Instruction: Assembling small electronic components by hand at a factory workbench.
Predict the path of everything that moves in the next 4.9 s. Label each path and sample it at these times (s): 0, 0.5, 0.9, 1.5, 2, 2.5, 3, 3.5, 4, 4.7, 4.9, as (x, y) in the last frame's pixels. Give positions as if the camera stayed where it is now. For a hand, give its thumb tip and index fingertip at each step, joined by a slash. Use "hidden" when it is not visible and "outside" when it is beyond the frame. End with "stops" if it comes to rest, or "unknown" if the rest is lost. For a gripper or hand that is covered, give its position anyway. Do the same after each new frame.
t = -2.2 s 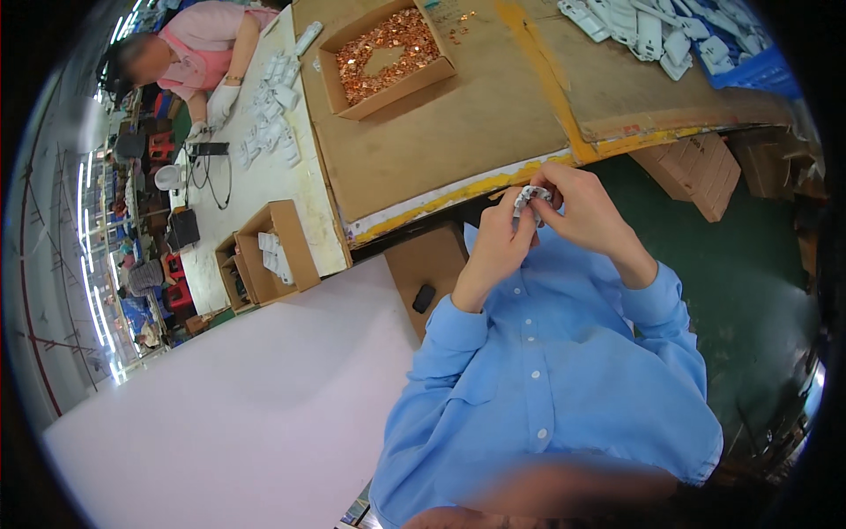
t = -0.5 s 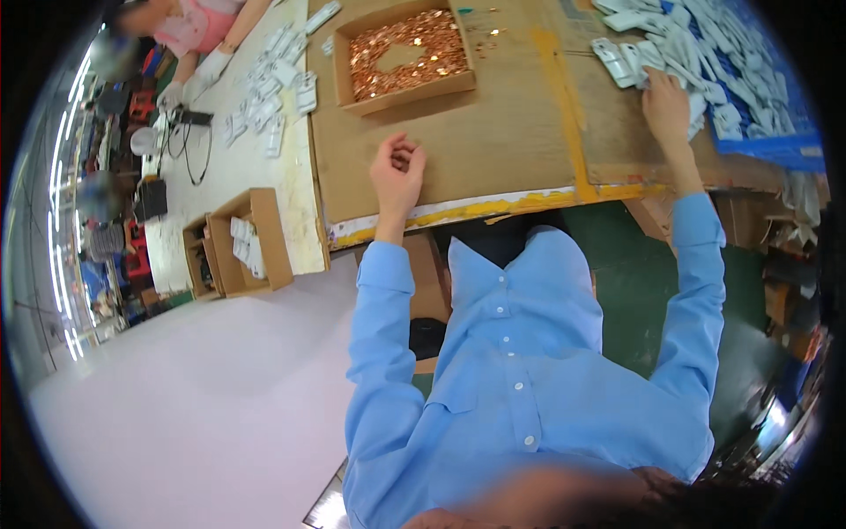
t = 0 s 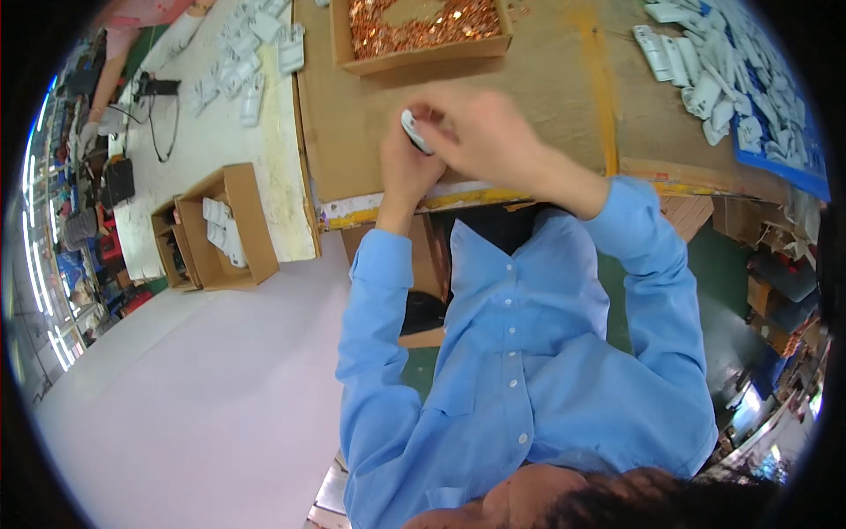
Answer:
white plastic housing: (416, 131) (400, 135) (408, 129) (398, 123) (479, 166) (564, 249) (573, 257) (582, 262) (579, 258) (568, 258) (569, 258)
left hand: (453, 130)/(424, 99) (429, 137)/(404, 107) (436, 136)/(413, 104) (426, 124)/(405, 95) (478, 155)/(475, 132) (561, 243)/(566, 212) (556, 262)/(568, 226) (564, 264)/(579, 240) (566, 254)/(576, 239) (555, 253)/(569, 236) (557, 254)/(569, 234)
right hand: (422, 120)/(420, 103) (388, 18)/(386, 11) (390, 14)/(397, 16) (449, 23)/(454, 22) (601, 197)/(597, 188) (604, 252)/(604, 238) (576, 260)/(577, 250) (581, 259)/(600, 239) (578, 259)/(592, 243) (568, 258)/(580, 244) (565, 257)/(577, 242)

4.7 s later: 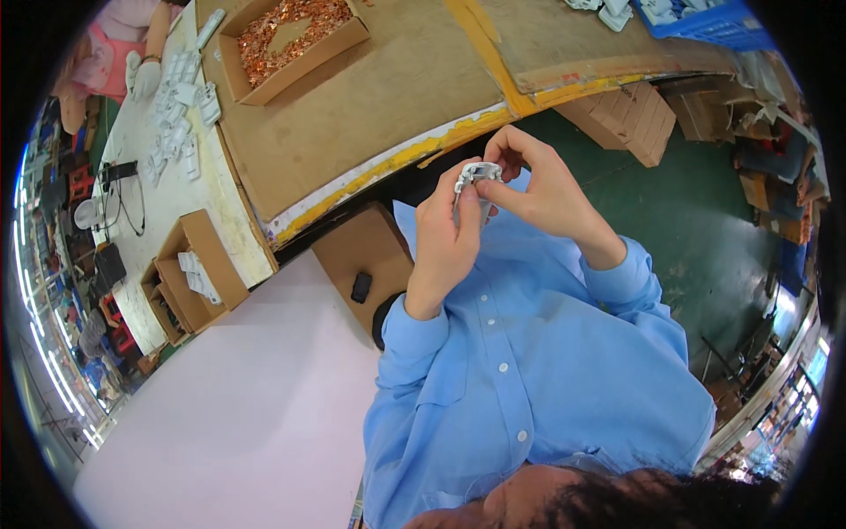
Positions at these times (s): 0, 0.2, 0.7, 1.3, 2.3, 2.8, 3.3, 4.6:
white plastic housing: (476, 181) (476, 181) (476, 178) (482, 182) (441, 170) (202, 194) (204, 167) (204, 167)
white plastic housing: outside outside outside outside outside outside outside (342, 127)
left hand: (471, 186)/(482, 165) (472, 186)/(480, 162) (470, 184)/(480, 161) (475, 186)/(486, 170) (444, 178)/(441, 162) (206, 184)/(204, 189) (303, 113)/(294, 109) (350, 117)/(321, 102)
right hand: (484, 186)/(492, 166) (480, 185)/(489, 167) (485, 183)/(493, 167) (487, 182)/(496, 169) (451, 167)/(458, 153) (462, 72)/(470, 63) outside (286, 44)/(289, 44)

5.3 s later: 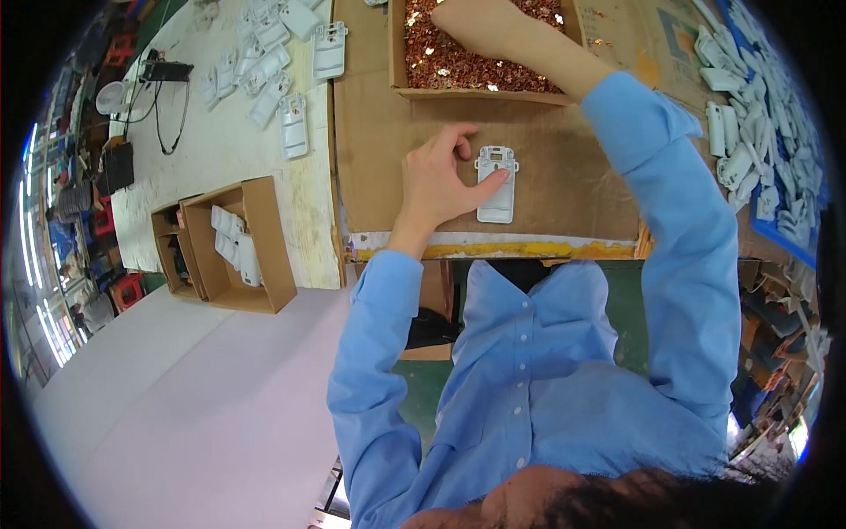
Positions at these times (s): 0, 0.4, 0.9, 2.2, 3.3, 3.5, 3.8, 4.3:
white plastic housing: (496, 184) (498, 189) (492, 179) (538, 225) (609, 297) (610, 297) (614, 312) (614, 308)
left hand: (500, 174)/(476, 132) (497, 174)/(474, 138) (492, 157)/(468, 124) (533, 188)/(534, 186) (583, 294)/(595, 244) (583, 294)/(596, 248) (589, 298)/(602, 268) (588, 282)/(595, 265)
right hand: (454, 28)/(462, 28) (441, 40)/(440, 41) (567, 84)/(570, 83) (616, 153)/(615, 148) (598, 274)/(599, 272) (601, 273)/(614, 271) (595, 285)/(617, 271) (601, 283)/(615, 278)

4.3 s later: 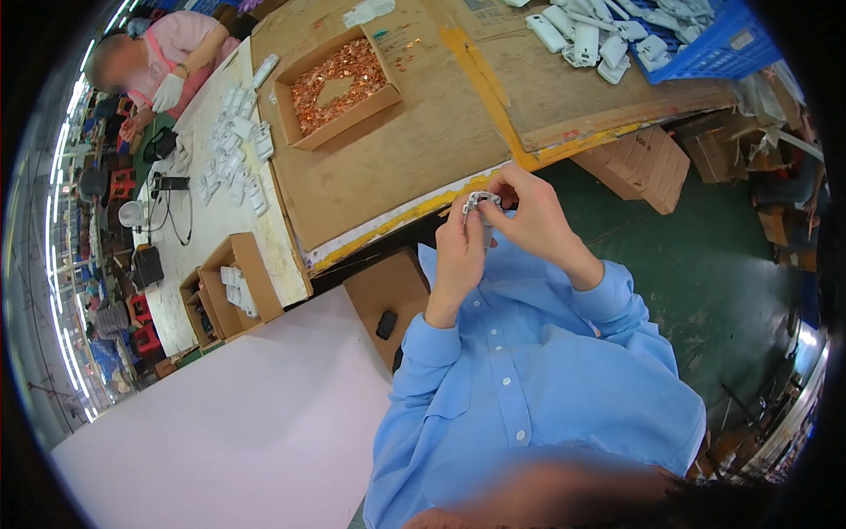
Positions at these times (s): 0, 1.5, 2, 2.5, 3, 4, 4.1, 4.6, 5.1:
white plastic housing: (481, 206) (485, 212) (485, 212) (478, 214) (450, 214) (259, 174) (254, 173) hidden hidden
left hand: (476, 210)/(484, 197) (484, 220)/(488, 204) (484, 220)/(488, 201) (477, 222)/(480, 205) (448, 225)/(438, 209) (275, 155)/(246, 171) (270, 154)/(241, 172) (274, 146)/(245, 154) (320, 138)/(296, 136)
right hand: (485, 203)/(496, 193) (493, 213)/(501, 200) (490, 213)/(498, 199) (482, 216)/(492, 201) (459, 200)/(467, 184) (459, 143)/(465, 139) (459, 144)/(466, 140) (455, 145)/(462, 140) (455, 138)/(460, 131)

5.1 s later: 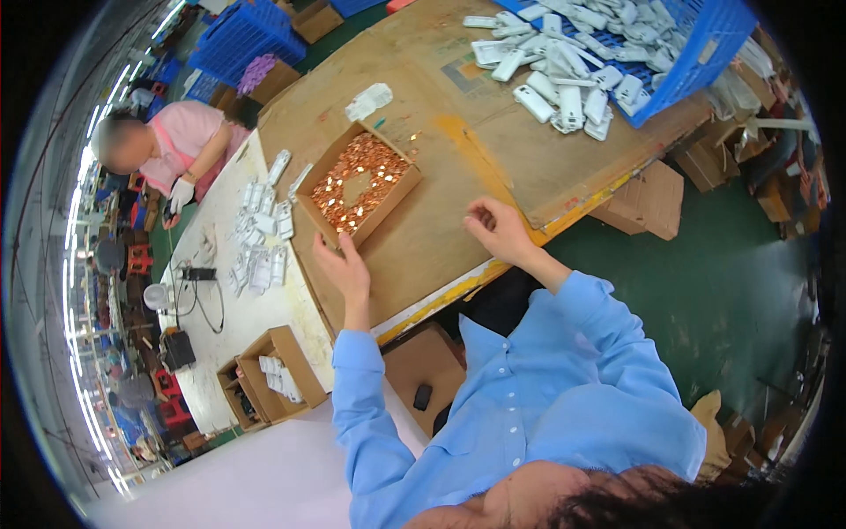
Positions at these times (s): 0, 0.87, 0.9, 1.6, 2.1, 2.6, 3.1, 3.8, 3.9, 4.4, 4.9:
white plastic housing: (534, 103) (525, 98) (522, 99) (405, 249) (372, 253) (378, 255) (380, 257) (381, 254) (379, 255) (379, 251) (389, 260)
left hand: (343, 234)/(319, 232) (336, 248)/(320, 243) (340, 249)/(319, 243) (400, 246)/(403, 242) (369, 248)/(366, 247) (384, 252)/(374, 248) (387, 253)/(377, 250) (389, 251)/(379, 251) (386, 251)/(378, 250) (385, 248)/(374, 247) (386, 247)/(389, 246)
right hand: (466, 223)/(470, 215) (530, 107)/(526, 94) (531, 108)/(527, 94) (416, 246)/(414, 236) (422, 240)/(440, 242) (354, 171)/(356, 167) (360, 167)/(355, 167) (358, 173)/(358, 172) (356, 178)/(356, 175) (365, 198)/(369, 189) (489, 251)/(492, 255)

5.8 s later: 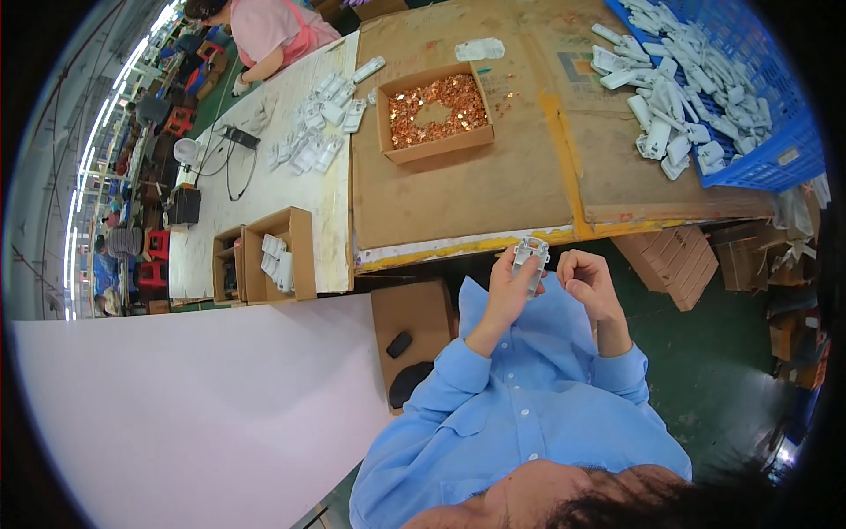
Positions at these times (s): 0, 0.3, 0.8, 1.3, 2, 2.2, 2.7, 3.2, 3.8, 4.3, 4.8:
white plastic housing: (530, 262) (548, 267) (551, 273) (549, 275) (550, 287) (543, 281) stops
left hand: (536, 256)/(537, 252) (542, 272)/(550, 248) (545, 297)/(557, 255) (549, 292)/(556, 266) (555, 296)/(561, 273) (549, 291)/(552, 274) (541, 275)/(552, 271) (547, 277)/(553, 273) stops
right hand: (566, 288)/(572, 283) (562, 282)/(570, 277) (558, 277)/(564, 276) (554, 277)/(562, 273) (555, 287)/(568, 273) (549, 281)/(566, 269) (554, 278)/(565, 270) stops

